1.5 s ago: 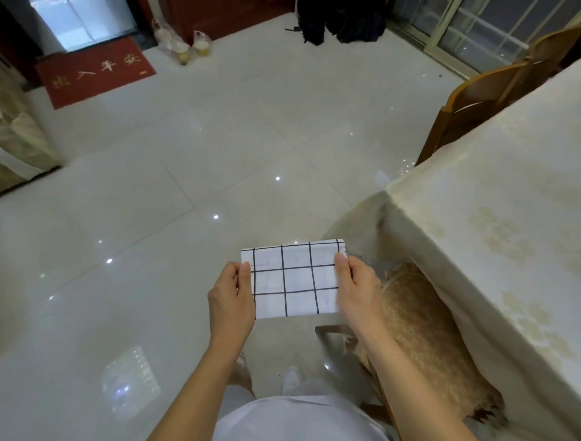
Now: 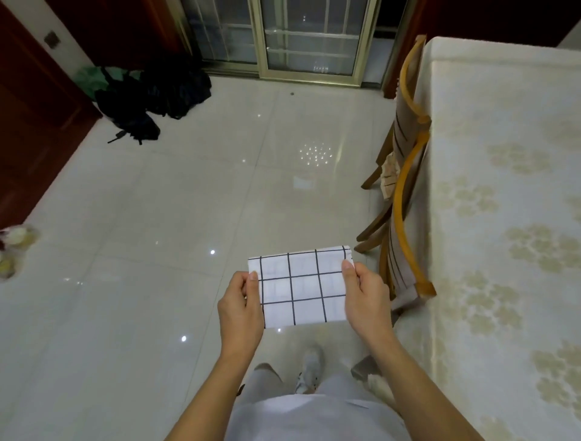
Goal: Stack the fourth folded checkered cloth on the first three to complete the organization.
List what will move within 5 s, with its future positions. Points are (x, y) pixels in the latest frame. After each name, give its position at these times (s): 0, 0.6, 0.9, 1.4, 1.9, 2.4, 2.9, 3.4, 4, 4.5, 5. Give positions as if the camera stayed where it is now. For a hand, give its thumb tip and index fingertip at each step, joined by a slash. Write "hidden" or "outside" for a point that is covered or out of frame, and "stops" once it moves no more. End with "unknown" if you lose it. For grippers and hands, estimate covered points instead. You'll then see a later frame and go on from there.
folded white checkered cloth: (301, 287) (293, 155) (281, 111) (310, 60) (363, 8) outside outside outside outside outside outside
left hand: (251, 274)/(257, 295) (260, 143)/(263, 156) (253, 99)/(252, 113) (287, 49)/(284, 62) outside/(341, 10) outside outside outside outside outside outside
right hand: (347, 262)/(350, 291) (328, 144)/(325, 160) (313, 101)/(310, 117) (337, 55)/(333, 65) (390, 6)/(388, 10) outside outside outside outside outside outside

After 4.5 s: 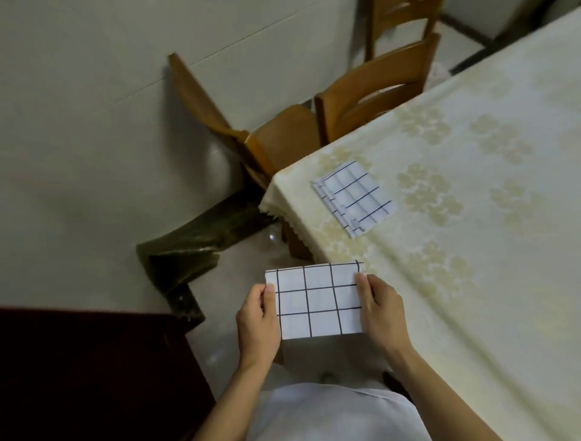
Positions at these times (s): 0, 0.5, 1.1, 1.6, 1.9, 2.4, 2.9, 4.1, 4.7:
folded white checkered cloth: (318, 300) (328, 219) (353, 201) (361, 194) (361, 197) (363, 190) (360, 196) (354, 200) (353, 199)
left hand: (270, 288)/(279, 299) (303, 183)/(300, 190) (338, 168)/(337, 171) (351, 161)/(349, 161) (350, 165)/(349, 163) (326, 185)/(342, 182) (324, 198)/(345, 181) (349, 191)/(366, 173) (307, 208)/(324, 191)
right hand: (360, 276)/(359, 303) (370, 220)/(356, 238) (387, 213)/(380, 223) (390, 208)/(383, 217) (390, 207)/(385, 218) (368, 225)/(376, 221) (344, 227)/(368, 214) (350, 207)/(379, 202) (329, 233)/(356, 223)

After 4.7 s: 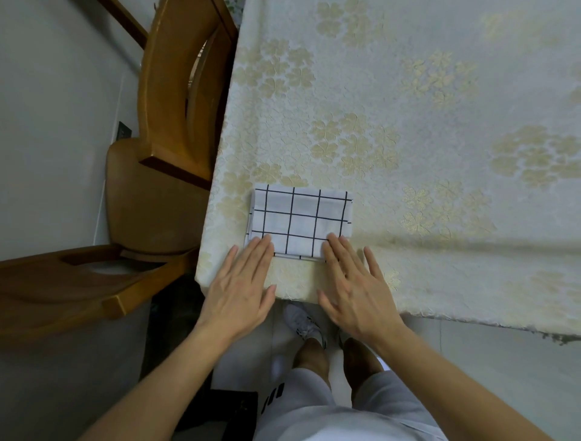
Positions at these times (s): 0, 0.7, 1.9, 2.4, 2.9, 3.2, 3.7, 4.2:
left hand: (272, 285)/(266, 246) (283, 306)/(274, 262) (270, 254)/(244, 218) (293, 230)/(277, 191) (290, 266)/(274, 228) (291, 265)/(272, 228) (291, 281)/(272, 241) (287, 286)/(269, 245)
right hand: (322, 288)/(331, 246) (314, 309)/(323, 262) (323, 265)/(350, 229) (309, 239)/(334, 202) (309, 268)/(328, 231) (315, 272)/(334, 233) (316, 285)/(330, 245) (314, 288)/(328, 247)

